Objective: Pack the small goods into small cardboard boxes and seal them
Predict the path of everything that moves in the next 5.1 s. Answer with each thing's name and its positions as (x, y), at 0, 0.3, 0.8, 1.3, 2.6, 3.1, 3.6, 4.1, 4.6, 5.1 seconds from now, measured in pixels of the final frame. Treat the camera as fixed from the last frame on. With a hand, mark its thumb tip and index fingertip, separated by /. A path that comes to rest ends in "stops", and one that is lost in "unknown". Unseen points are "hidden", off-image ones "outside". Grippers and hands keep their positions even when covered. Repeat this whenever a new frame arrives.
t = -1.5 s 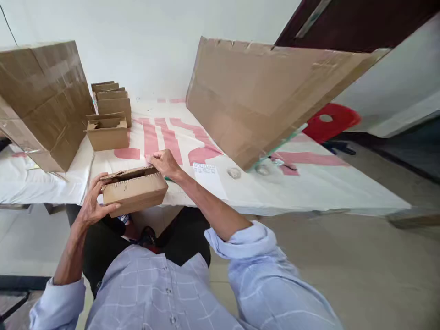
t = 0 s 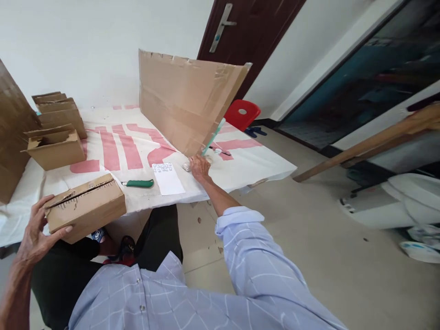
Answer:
small cardboard box: (86, 208) (89, 209) stops
left hand: (71, 224)/(60, 205) (73, 226)/(63, 204) (73, 228)/(63, 203) (74, 228)/(64, 204) (79, 239)/(66, 219) (79, 239)/(65, 217) (78, 237)/(66, 213) (78, 235)/(68, 212) stops
right hand: (190, 159)/(188, 163) (186, 168)/(184, 171) (186, 168)/(185, 171) (183, 171)/(185, 170) (186, 173)/(187, 170) (184, 173)/(186, 170) (189, 167)/(187, 165) (183, 173)/(186, 167) (158, 181)/(155, 177) (133, 216)/(128, 209)

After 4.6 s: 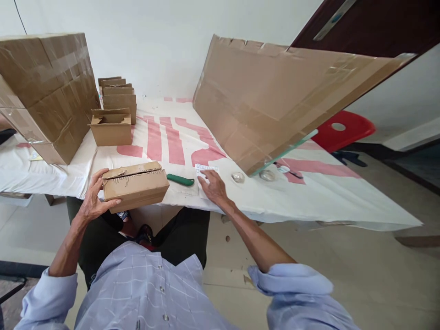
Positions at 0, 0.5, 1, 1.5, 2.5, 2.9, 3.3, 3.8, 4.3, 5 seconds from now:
small cardboard box: (135, 185) (135, 186) (135, 185) (136, 185) (137, 188) (137, 190) (137, 190) (136, 187) (134, 185) (151, 182)
green utility knife: (180, 180) (180, 180) (180, 180) (180, 180) (178, 164) (144, 169) (163, 161) (175, 183) hidden hidden
left hand: (121, 200)/(115, 178) (121, 199)/(115, 177) (122, 199)/(115, 177) (122, 199)/(115, 181) (122, 208)/(113, 186) (122, 211)/(113, 186) (123, 213)/(113, 191) (121, 206)/(111, 174) (109, 195)/(110, 171) (143, 209)/(127, 167)
right hand: (199, 177)/(196, 172) (165, 202)/(161, 195) (167, 195)/(163, 191) (178, 190)/(174, 185) (187, 170)/(184, 174) (151, 171)/(145, 168) (167, 164)/(162, 159) (175, 177)/(174, 172) (154, 192)/(152, 193) (185, 192)/(188, 193)

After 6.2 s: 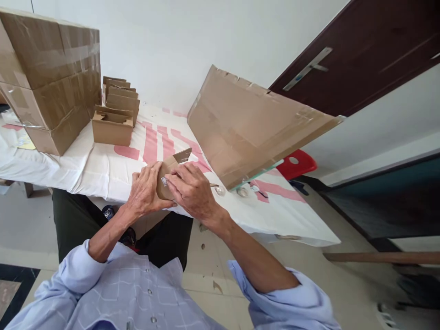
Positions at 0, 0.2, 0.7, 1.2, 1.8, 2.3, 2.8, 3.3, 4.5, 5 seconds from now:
small cardboard box: (170, 176) (171, 175) (170, 176) (169, 175) (170, 176) (170, 176) (170, 175) (171, 173) (148, 167) (148, 167)
small white label sticker: (164, 182) (166, 180) (167, 180) (166, 181) (167, 180) (168, 180) (167, 178) (208, 163) (191, 174) (191, 175)
small white label sticker: hidden hidden hidden hidden hidden hidden hidden (162, 179) (130, 168) (131, 169)
left hand: (172, 203)/(165, 162) (174, 202)/(165, 162) (175, 201)/(164, 163) (174, 200)/(164, 163) (174, 199)/(164, 163) (174, 200)/(166, 162) (174, 200)/(165, 162) (168, 200)/(159, 161) (140, 186)/(126, 151) (143, 187)/(126, 151)
right hand: (169, 179)/(163, 182) (170, 176)/(165, 178) (169, 177)/(165, 181) (167, 175)/(163, 177) (169, 177)/(164, 180) (168, 175)/(165, 179) (168, 173)/(165, 179) (209, 161)/(207, 165) (192, 176)/(190, 178) (190, 178)/(188, 179)

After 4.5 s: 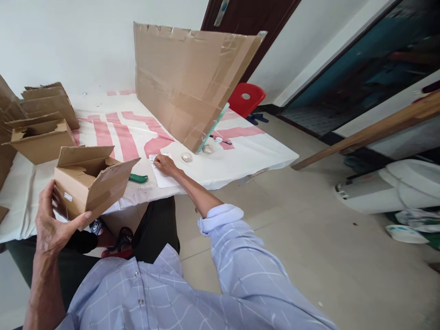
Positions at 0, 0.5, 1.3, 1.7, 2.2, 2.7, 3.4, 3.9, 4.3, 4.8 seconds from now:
small cardboard box: (91, 183) (90, 184) (99, 185) (98, 185) (98, 186) stops
small white label sticker: (68, 196) (69, 196) (90, 195) (95, 193) (94, 193) (95, 195) (100, 192) stops
left hand: (89, 209)/(54, 179) (91, 210)/(54, 179) (111, 212)/(75, 180) (116, 207)/(84, 179) (117, 208)/(84, 179) (117, 207)/(85, 178) (116, 208)/(88, 179) stops
right hand: (156, 163)/(154, 165) (155, 164)/(153, 167) (136, 149)/(127, 147) (92, 194)/(94, 197) (93, 192)/(98, 197) (95, 193)/(99, 198) (99, 190)/(101, 194) stops

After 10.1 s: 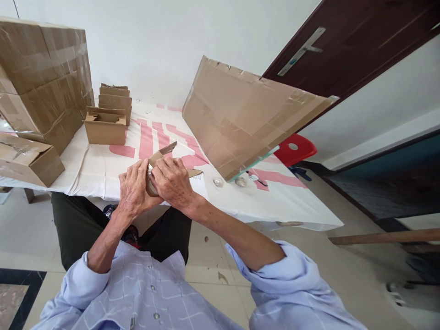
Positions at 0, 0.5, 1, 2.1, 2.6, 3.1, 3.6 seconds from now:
right hand: (152, 170)/(151, 174) (155, 170)/(151, 174) (156, 169)/(148, 170) (155, 170)/(153, 175) (156, 170)/(154, 176) (156, 170)/(153, 175) (157, 176)/(156, 183)

